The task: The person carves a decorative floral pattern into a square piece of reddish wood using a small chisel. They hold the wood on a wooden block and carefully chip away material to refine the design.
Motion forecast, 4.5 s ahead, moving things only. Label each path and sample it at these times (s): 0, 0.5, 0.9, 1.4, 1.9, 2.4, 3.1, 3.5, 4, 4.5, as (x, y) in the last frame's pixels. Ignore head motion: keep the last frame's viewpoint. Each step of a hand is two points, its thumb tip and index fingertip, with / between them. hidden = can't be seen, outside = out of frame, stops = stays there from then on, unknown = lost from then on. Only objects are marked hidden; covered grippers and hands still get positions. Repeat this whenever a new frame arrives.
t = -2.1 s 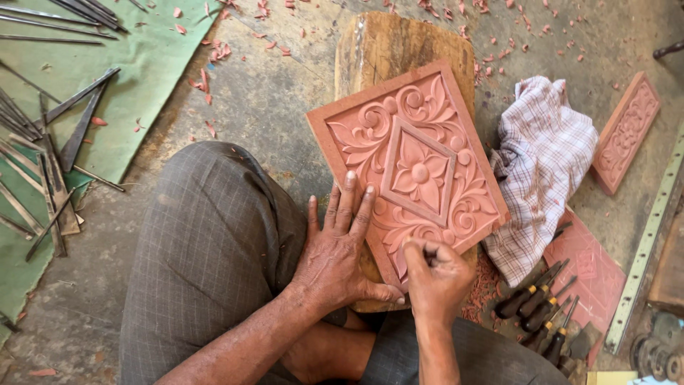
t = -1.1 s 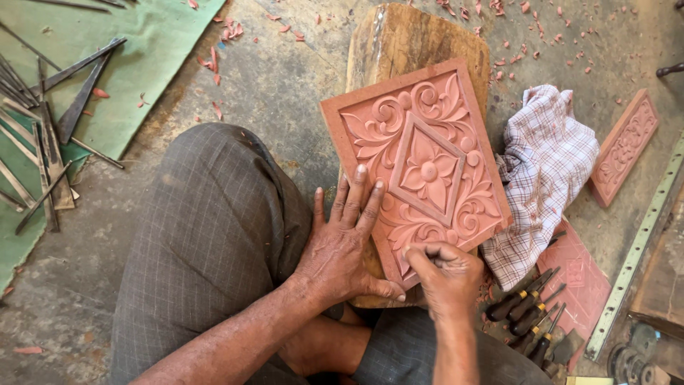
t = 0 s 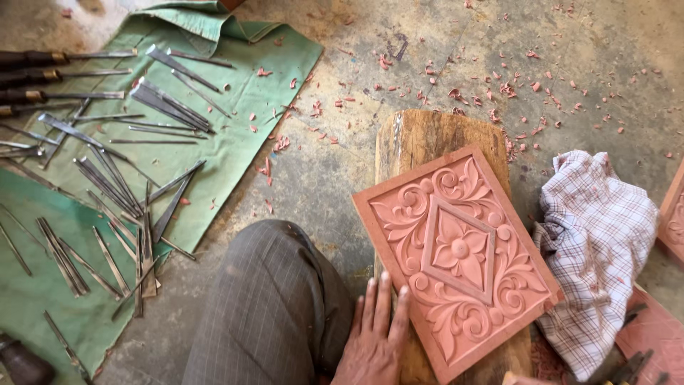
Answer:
square carved reddish wood panel: (460, 248) (462, 250) (479, 247) (477, 265) (474, 263) (476, 264) (475, 265) (474, 265) (472, 263) (468, 260)
small flat gray scraper: hidden hidden hidden (495, 365) (444, 327) (446, 318) (443, 312) (446, 329) (446, 322) (442, 317)
left hand: (412, 337)/(400, 286) (395, 326)/(375, 316) (400, 191)/(397, 200) (398, 276)/(392, 256) (404, 267)/(380, 228) (404, 266)/(382, 228) (403, 271)/(383, 233) (402, 266)/(380, 230) stops

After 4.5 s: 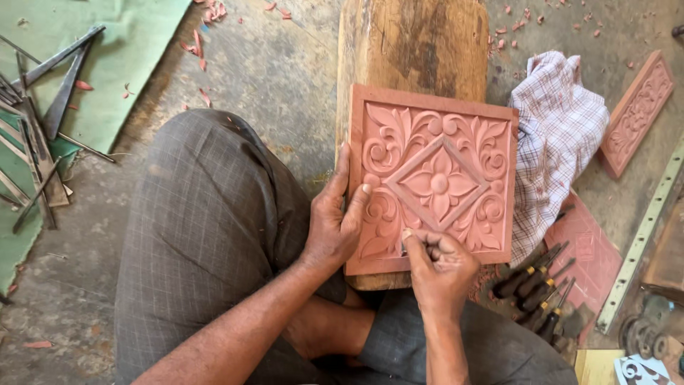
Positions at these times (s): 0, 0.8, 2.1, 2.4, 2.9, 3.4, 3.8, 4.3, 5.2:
square carved reddish wood panel: (439, 184) (440, 185) (437, 189) (437, 190) (439, 189) (434, 190) (434, 190) (436, 168) (435, 155)
small flat gray scraper: (405, 241) (403, 239) (405, 244) (405, 245) (404, 257) (399, 261) (400, 246) (435, 270) (416, 256)
left hand: (366, 189)/(345, 146) (367, 191)/(347, 149) (366, 192)/(344, 150) (367, 192)/(346, 151) (365, 186)/(343, 146) (362, 188)/(339, 148) (363, 193)/(341, 153) (388, 235)/(333, 166) (402, 293)/(369, 188)
right hand: (410, 237)/(412, 235) (410, 236)/(413, 233) (410, 240)/(413, 237) (412, 241)/(416, 237) (409, 248)/(411, 241) (406, 249)/(411, 248) (406, 241)/(409, 241) (444, 264)/(444, 262) (422, 254)/(425, 248)

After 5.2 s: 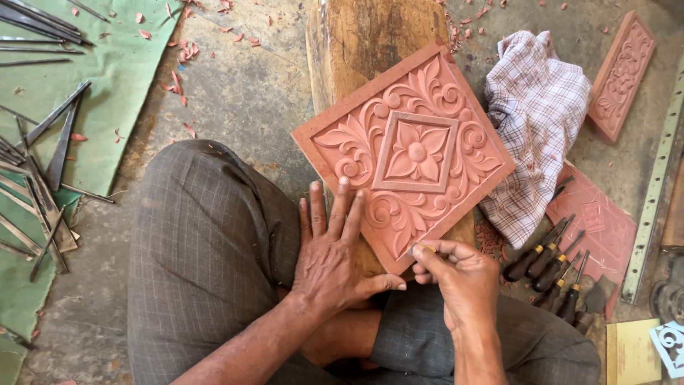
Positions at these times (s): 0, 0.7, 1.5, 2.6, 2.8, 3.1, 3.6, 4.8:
small flat gray scraper: (414, 251) (409, 236) (406, 235) (407, 235) (404, 255) stops
right hand: (420, 249)/(422, 242) (414, 236)/(417, 232) (410, 234)/(413, 234) (413, 233)/(416, 236) (409, 244)/(411, 241) stops

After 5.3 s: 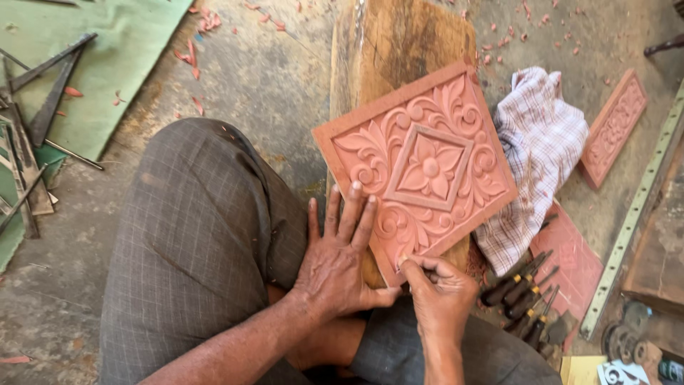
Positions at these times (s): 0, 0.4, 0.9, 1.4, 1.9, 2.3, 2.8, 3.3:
square carved reddish wood panel: (430, 167) (430, 165) (428, 162) (428, 164) (425, 164) (429, 166) (425, 165) (415, 158)
small flat gray scraper: (401, 264) (404, 253) (404, 250) (408, 250) (408, 253) (413, 242) (409, 246) (404, 230)
right hand: (411, 256)/(414, 250) (410, 249)/(413, 245) (411, 246)/(414, 241) (415, 245)/(417, 242) (417, 244)/(419, 247) (419, 239)/(420, 239) (415, 237)/(418, 238) (409, 229)/(413, 227)

